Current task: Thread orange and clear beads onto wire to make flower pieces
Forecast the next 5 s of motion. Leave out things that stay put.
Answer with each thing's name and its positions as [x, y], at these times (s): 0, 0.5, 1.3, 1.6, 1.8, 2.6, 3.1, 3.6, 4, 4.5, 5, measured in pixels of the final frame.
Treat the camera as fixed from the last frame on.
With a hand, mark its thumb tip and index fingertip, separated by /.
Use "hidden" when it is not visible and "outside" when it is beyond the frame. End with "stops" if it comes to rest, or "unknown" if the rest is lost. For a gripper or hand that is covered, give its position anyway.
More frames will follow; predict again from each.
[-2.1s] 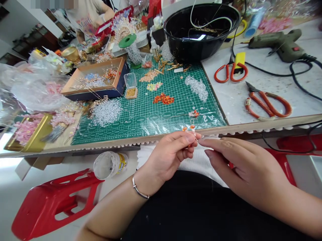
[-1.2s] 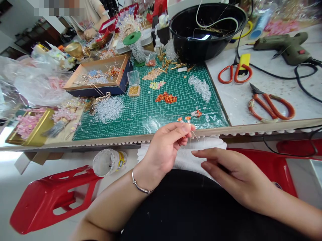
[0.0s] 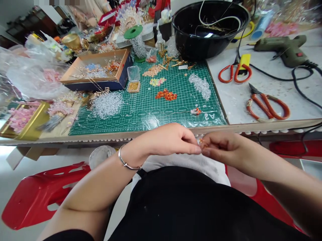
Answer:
wire sprig with orange and clear beads: [201, 142] [210, 138] [214, 154] [212, 156] [210, 153] [220, 137] [221, 149] [219, 148] [222, 158] [214, 163] [206, 133]
left hand: [205, 152]/[197, 157] [211, 147]/[208, 148] [206, 150]/[212, 159] [202, 156]/[203, 164] [201, 151]/[197, 159] [218, 154]/[221, 152] [218, 152]/[213, 140] [226, 162]/[216, 156] [223, 166]/[217, 164] [213, 166]/[206, 167] [207, 134]/[199, 138]
right hand: [198, 154]/[205, 158] [211, 145]/[209, 144] [212, 156]/[214, 160] [208, 169]/[211, 166] [207, 166]/[209, 165] [223, 139]/[220, 141] [228, 155]/[223, 157] [219, 157]/[218, 158] [226, 152]/[222, 157] [213, 150]/[214, 159] [215, 145]/[205, 142]

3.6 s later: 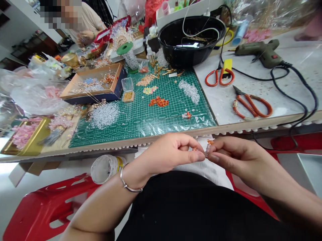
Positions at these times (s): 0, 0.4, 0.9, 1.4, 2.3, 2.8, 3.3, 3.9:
wire sprig with orange and clear beads: [206, 149] [208, 159] [202, 164] [194, 135] [197, 140] [197, 136] [192, 127] [207, 143]
left hand: [210, 162]/[203, 157] [207, 166]/[203, 165] [201, 167]/[196, 168] [194, 136]/[188, 141] [195, 140]/[191, 144] [194, 136]/[189, 141] [191, 129]/[190, 130] [203, 147]/[204, 148]
right hand: [206, 158]/[207, 159] [213, 153]/[210, 158] [200, 151]/[203, 160] [202, 146]/[194, 145] [204, 135]/[204, 141] [205, 136]/[202, 137] [196, 146]/[187, 144] [206, 132]/[205, 137]

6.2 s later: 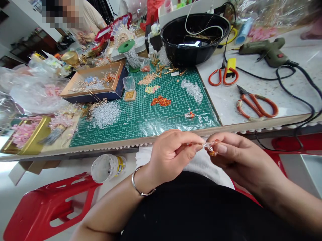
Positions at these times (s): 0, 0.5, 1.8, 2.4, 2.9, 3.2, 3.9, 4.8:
wire sprig with orange and clear beads: [208, 147] [209, 146] [206, 148] [198, 140] [207, 152] [211, 156] [197, 137] [194, 144]
left hand: [204, 150]/[207, 146] [219, 155]/[203, 144] [205, 148]/[202, 146] [193, 141]/[197, 142] [201, 155]/[205, 154] [204, 157]/[209, 158] [191, 138]/[195, 139] [191, 145]/[189, 145]
right hand: [214, 146]/[210, 150] [218, 156]/[213, 149] [203, 143]/[204, 147] [207, 164]/[197, 160] [216, 139]/[210, 148] [195, 141]/[197, 146] [194, 150]/[191, 151] [194, 137]/[197, 145]

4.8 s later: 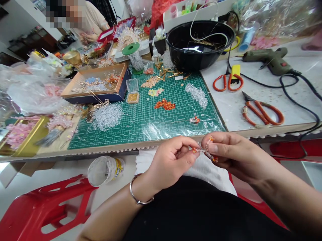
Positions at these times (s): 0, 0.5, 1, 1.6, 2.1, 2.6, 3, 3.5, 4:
wire sprig with orange and clear beads: [204, 151] [181, 142] [138, 150] [135, 145] [139, 149] [132, 148] [160, 128] [186, 132] [186, 121]
small clear bead cluster: hidden hidden hidden hidden [120, 99] [142, 95] [194, 141] [206, 126] hidden
left hand: [202, 153]/[199, 153] [180, 143]/[181, 144] [133, 152]/[140, 160] [129, 146]/[142, 154] [137, 154]/[146, 159] [131, 154]/[135, 155] [163, 129]/[175, 130] [193, 137]/[204, 140] [189, 123]/[201, 127]
right hand: [205, 144]/[207, 152] [200, 136]/[204, 144] unknown

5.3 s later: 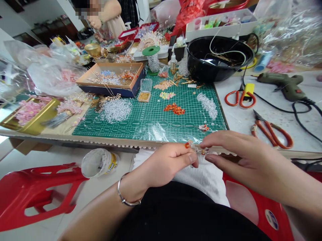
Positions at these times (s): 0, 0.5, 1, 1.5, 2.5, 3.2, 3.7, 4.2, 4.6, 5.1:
wire sprig with orange and clear beads: [197, 149] [197, 153] [196, 152] [195, 152] [197, 150] [196, 150] [197, 153] [197, 150] [175, 136] [187, 148]
left hand: [198, 156]/[197, 171] [198, 158]/[200, 170] [199, 160]/[196, 174] [199, 158]/[192, 175] [204, 154]/[205, 168] [202, 166]/[200, 170] [208, 167]/[200, 173] [210, 166]/[205, 168] [176, 135]/[182, 148] [192, 154]/[190, 163]
right hand: [207, 157]/[200, 152] [207, 158]/[204, 165] [202, 163]/[197, 166] [202, 162]/[199, 167] [208, 159]/[209, 169] [210, 164]/[210, 172] [206, 168]/[205, 172] [210, 166]/[212, 175] [215, 165]/[224, 175] [217, 176]/[224, 186]

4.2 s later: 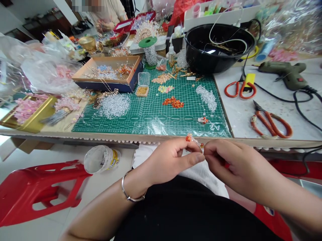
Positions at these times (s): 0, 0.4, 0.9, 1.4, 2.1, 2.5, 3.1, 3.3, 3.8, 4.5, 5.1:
wire sprig with orange and clear beads: [195, 141] [173, 128] [185, 139] [201, 163] [201, 159] [201, 155] [199, 161] [199, 160] [208, 168] [205, 145] [212, 141]
small clear bead cluster: hidden hidden hidden [191, 179] hidden hidden hidden hidden [191, 171] [193, 155] [195, 141]
left hand: [208, 156]/[203, 158] [174, 126]/[181, 140] [190, 145]/[189, 154] [205, 169]/[200, 177] [209, 159]/[201, 165] [211, 157]/[205, 161] [206, 159]/[200, 165] [209, 160]/[200, 163] [201, 161]/[198, 166] [205, 157]/[202, 162] [202, 161]/[207, 164]
right hand: [208, 156]/[210, 164] [214, 155]/[222, 164] [215, 165]/[221, 174] [207, 161]/[210, 173] [208, 160]/[207, 163] [208, 159]/[208, 162] unknown

